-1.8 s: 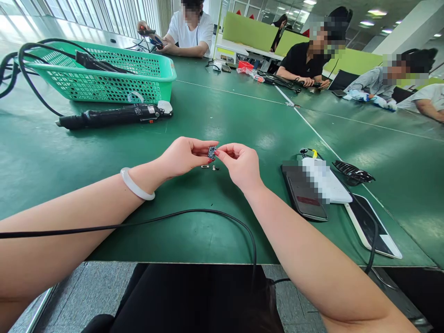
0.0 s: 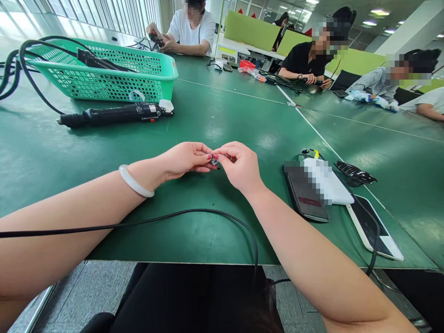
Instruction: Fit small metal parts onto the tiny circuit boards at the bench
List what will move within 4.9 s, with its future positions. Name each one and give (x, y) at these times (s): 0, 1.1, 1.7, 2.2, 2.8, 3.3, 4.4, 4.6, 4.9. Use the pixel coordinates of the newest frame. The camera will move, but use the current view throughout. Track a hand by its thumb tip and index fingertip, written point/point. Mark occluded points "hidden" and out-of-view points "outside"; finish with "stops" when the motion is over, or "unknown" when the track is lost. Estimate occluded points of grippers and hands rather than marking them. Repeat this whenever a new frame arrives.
tiny blue circuit board: (214, 161) (201, 144) (201, 145) (199, 144) (208, 152) (210, 157) (207, 148) (209, 150) (210, 154)
tiny metal pin: (203, 163) (203, 163) hidden hidden (215, 150) (213, 156) hidden hidden hidden
tiny black part: (219, 168) (219, 168) (219, 168) (219, 168) (219, 168) (219, 168) (218, 162) (215, 153) (213, 155)
left hand: (216, 159)/(213, 159) (202, 143)/(203, 140) (201, 146)/(203, 142) (199, 143)/(202, 140) (209, 152)/(210, 149) (216, 154)/(215, 157) (206, 148)/(206, 146) (209, 150)/(207, 149) (214, 154)/(205, 152)
right hand: (217, 153)/(211, 156) (212, 160)/(206, 163) (203, 161)/(200, 162) (197, 167)/(196, 167) (220, 148)/(216, 153) (221, 151)/(213, 159) (221, 161)/(218, 165) (221, 154)/(216, 158) (218, 153)/(215, 159)

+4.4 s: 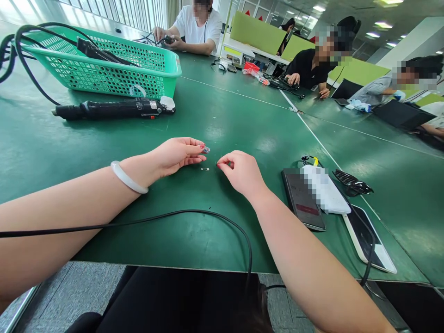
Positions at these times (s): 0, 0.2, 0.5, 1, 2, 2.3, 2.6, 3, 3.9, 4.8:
tiny blue circuit board: (207, 150) (209, 152) (210, 156) (209, 157) (204, 150) (205, 152) (206, 155) (209, 162) stops
tiny black part: (217, 165) (215, 156) (213, 157) hidden hidden hidden hidden hidden hidden hidden
left hand: (206, 149)/(206, 147) (209, 152)/(207, 150) (214, 156)/(205, 154) (213, 161)/(206, 155) (206, 153)/(200, 148) (208, 157)/(203, 151) (208, 159)/(204, 152) (211, 168)/(209, 159) stops
right hand: (221, 164)/(217, 167) (221, 157)/(216, 160) (218, 155)/(215, 161) (216, 157)/(214, 164) (215, 173)/(213, 171) (215, 171)/(213, 175) (218, 168)/(216, 174) (219, 159)/(216, 164) (219, 159)/(214, 165) (214, 167)/(211, 167)

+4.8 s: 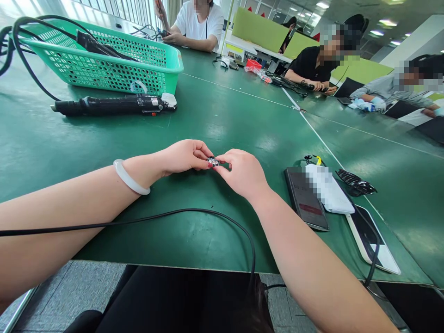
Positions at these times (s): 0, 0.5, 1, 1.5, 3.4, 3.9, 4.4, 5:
tiny blue circuit board: (212, 161) (212, 161) (221, 157) (218, 156) (135, 128) hidden hidden hidden
left hand: (214, 168)/(213, 159) (213, 169)/(213, 161) (206, 159)/(207, 140) (218, 157)/(217, 151) (152, 140)/(134, 134) (148, 138)/(134, 134) (146, 135)/(135, 133) unknown
right hand: (216, 165)/(213, 165) (215, 165)/(214, 165) (225, 160)/(223, 158) (219, 159)/(218, 158) (226, 155)/(225, 161) stops

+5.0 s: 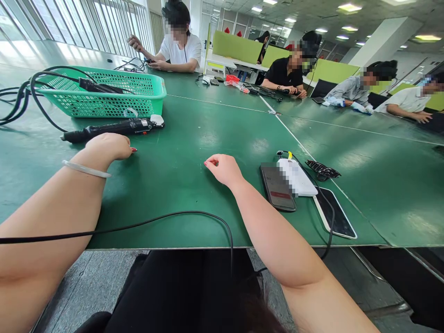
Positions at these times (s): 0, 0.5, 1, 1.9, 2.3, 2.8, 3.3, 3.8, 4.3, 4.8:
tiny blue circuit board: hidden hidden hidden hidden hidden (187, 148) (193, 152) (192, 158) (198, 158) (198, 159)
tiny metal pin: hidden hidden hidden hidden hidden (183, 165) (191, 172) stops
tiny metal pin: hidden hidden hidden hidden hidden (188, 167) (195, 177) stops
right hand: (206, 162)/(205, 167) (204, 164)/(204, 168) (205, 164)/(204, 168) (205, 165)/(204, 168) (205, 165)/(203, 169) (208, 163)/(203, 165) (207, 165)/(201, 163) (198, 168)/(199, 170) (205, 159)/(201, 159) (203, 159)/(200, 163)

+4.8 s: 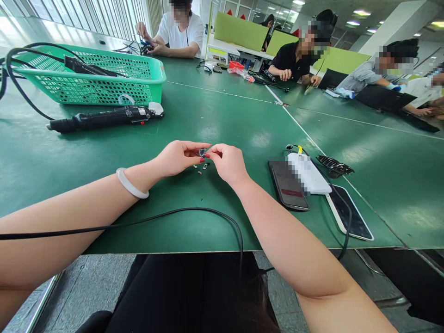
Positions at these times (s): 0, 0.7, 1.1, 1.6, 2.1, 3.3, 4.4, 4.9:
tiny metal pin: (196, 166) (196, 166) (196, 166) (196, 166) (196, 166) (196, 166) (199, 158) (199, 155)
tiny black part: (209, 164) (209, 164) (209, 164) (208, 163) (205, 155) hidden hidden hidden
left hand: (206, 160)/(210, 147) (204, 159)/(211, 148) (205, 162)/(211, 150) (198, 154)/(201, 145) (205, 155)/(201, 153) (198, 154)/(195, 148) (200, 157)/(193, 151) (201, 162)/(195, 155)
right hand: (208, 152)/(205, 157) (207, 150)/(206, 157) (206, 152)/(207, 157) (211, 163)/(207, 162) (209, 152)/(205, 155) (206, 165)/(206, 159) (203, 159)/(202, 163) (203, 152)/(200, 157)

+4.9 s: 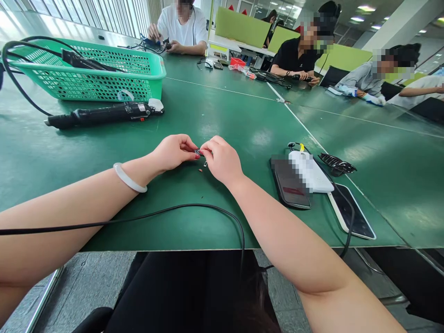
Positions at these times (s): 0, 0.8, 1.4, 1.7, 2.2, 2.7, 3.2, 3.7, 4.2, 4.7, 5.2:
small rectangular metal bracket: (205, 165) (205, 165) (205, 165) (205, 165) (206, 164) (206, 164) (208, 160) (210, 161) (208, 164) (204, 166) (203, 156)
tiny metal pin: (201, 169) (204, 153) hidden hidden hidden hidden hidden hidden hidden hidden hidden
left hand: (202, 159)/(196, 152) (202, 159)/(197, 153) (204, 161)/(199, 156) (204, 160)/(198, 155) (201, 149)/(194, 145) (201, 156)/(196, 150) (201, 158)/(196, 152) (202, 157)/(196, 151) (202, 156)/(195, 151) (201, 159)/(196, 152) (203, 161)/(199, 154)
right hand: (204, 148)/(201, 154) (208, 152)/(207, 158) (208, 152)/(208, 159) (210, 147)/(207, 154) (205, 165)/(204, 162) (210, 162)/(208, 165) (214, 160)/(209, 163) (216, 153)/(210, 152) (212, 163)/(207, 161) (210, 163)/(209, 167) (209, 152)/(206, 157)

